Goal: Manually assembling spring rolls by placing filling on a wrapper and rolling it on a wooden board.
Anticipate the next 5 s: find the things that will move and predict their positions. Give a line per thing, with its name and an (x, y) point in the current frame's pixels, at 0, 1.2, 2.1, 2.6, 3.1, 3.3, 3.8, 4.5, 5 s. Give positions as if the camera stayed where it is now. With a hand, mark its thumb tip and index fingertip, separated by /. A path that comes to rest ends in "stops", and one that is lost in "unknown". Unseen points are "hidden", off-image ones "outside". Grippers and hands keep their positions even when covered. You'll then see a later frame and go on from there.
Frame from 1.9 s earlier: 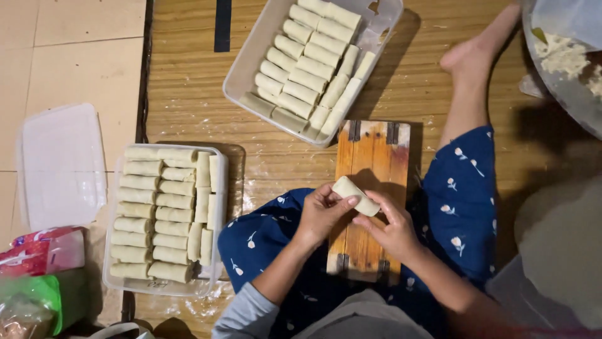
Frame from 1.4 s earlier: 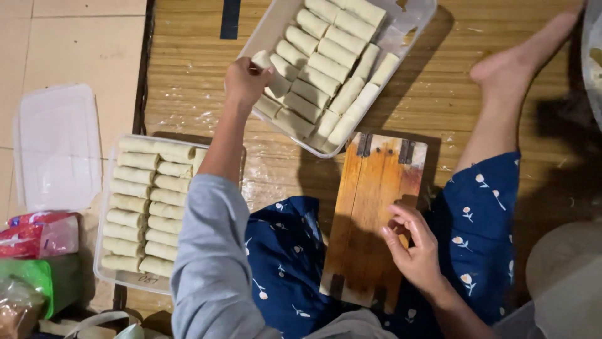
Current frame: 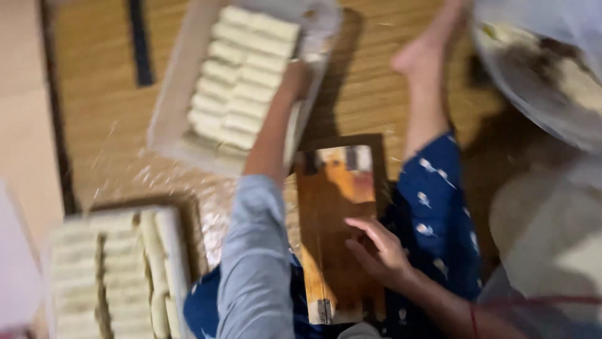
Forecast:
round pale spring roll wrapper: (550, 240) (550, 240) (535, 250) (540, 254) (544, 272) (529, 267) (507, 295) (370, 224) (344, 167)
left hand: (304, 79)/(300, 80) outside outside outside outside (594, 291)/(601, 292) outside (347, 267)/(353, 247) (311, 221)/(326, 202)
right hand: (352, 247)/(347, 222) outside outside outside (601, 302)/outside (576, 300)/outside outside (425, 266)/(421, 262) (383, 203)/(372, 203)

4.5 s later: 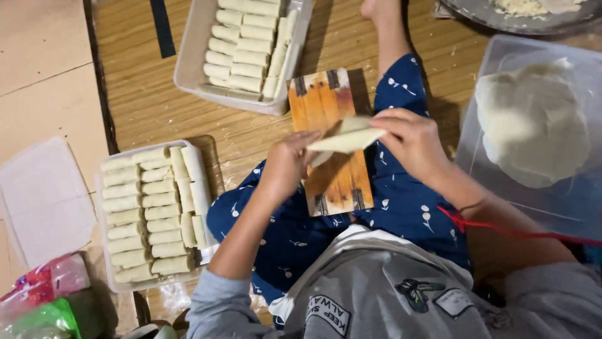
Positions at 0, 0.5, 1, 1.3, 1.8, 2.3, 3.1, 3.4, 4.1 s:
round pale spring roll wrapper: (346, 137) (325, 102) (331, 147) (327, 155) (325, 165) stops
portion of shredded filling: hidden hidden hidden hidden hidden (506, 10) (481, 2) outside outside
left hand: (317, 148)/(320, 132) (293, 132)/(302, 111) (320, 184)/(314, 162) (320, 197)/(314, 174) (325, 220)/(307, 183) (325, 217)/(308, 183) (325, 216)/(308, 181) (326, 214)/(309, 181) (326, 218)/(304, 184)
right hand: (374, 128)/(367, 122) (350, 108)/(338, 106) (356, 165)/(346, 154) (359, 195)/(350, 166) outside (504, 18)/(495, 10) (487, 7)/(476, 6) outside outside

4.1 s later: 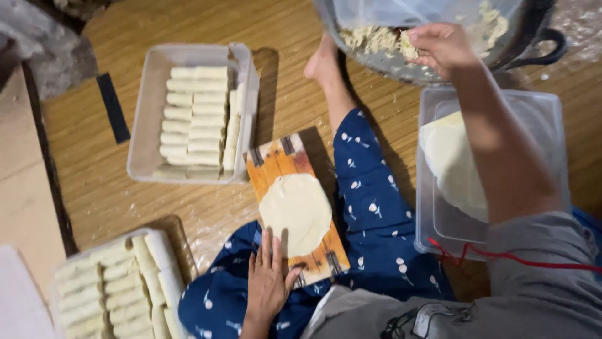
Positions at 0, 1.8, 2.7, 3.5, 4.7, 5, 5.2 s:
portion of shredded filling: (408, 45) (289, 230) stops
left hand: (302, 269)/(277, 237) (290, 241)/(281, 227) (287, 248)/(283, 233) (289, 254)/(280, 225) (288, 257)/(292, 258) (289, 253)/(284, 249) (289, 249)/(282, 246)
right hand: (414, 39)/(411, 34) (371, 151)/(367, 158) (296, 233)/(299, 231) (297, 250)/(285, 225) (303, 236)/(303, 235) (299, 249)/(297, 236) (301, 240)/(300, 237)

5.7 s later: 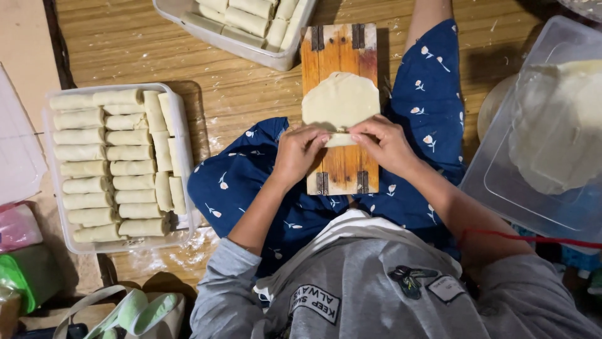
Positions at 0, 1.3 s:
left hand: (329, 137)/(329, 139) (354, 152)/(354, 133)
right hand: (352, 137)/(353, 135) (360, 173)/(364, 146)

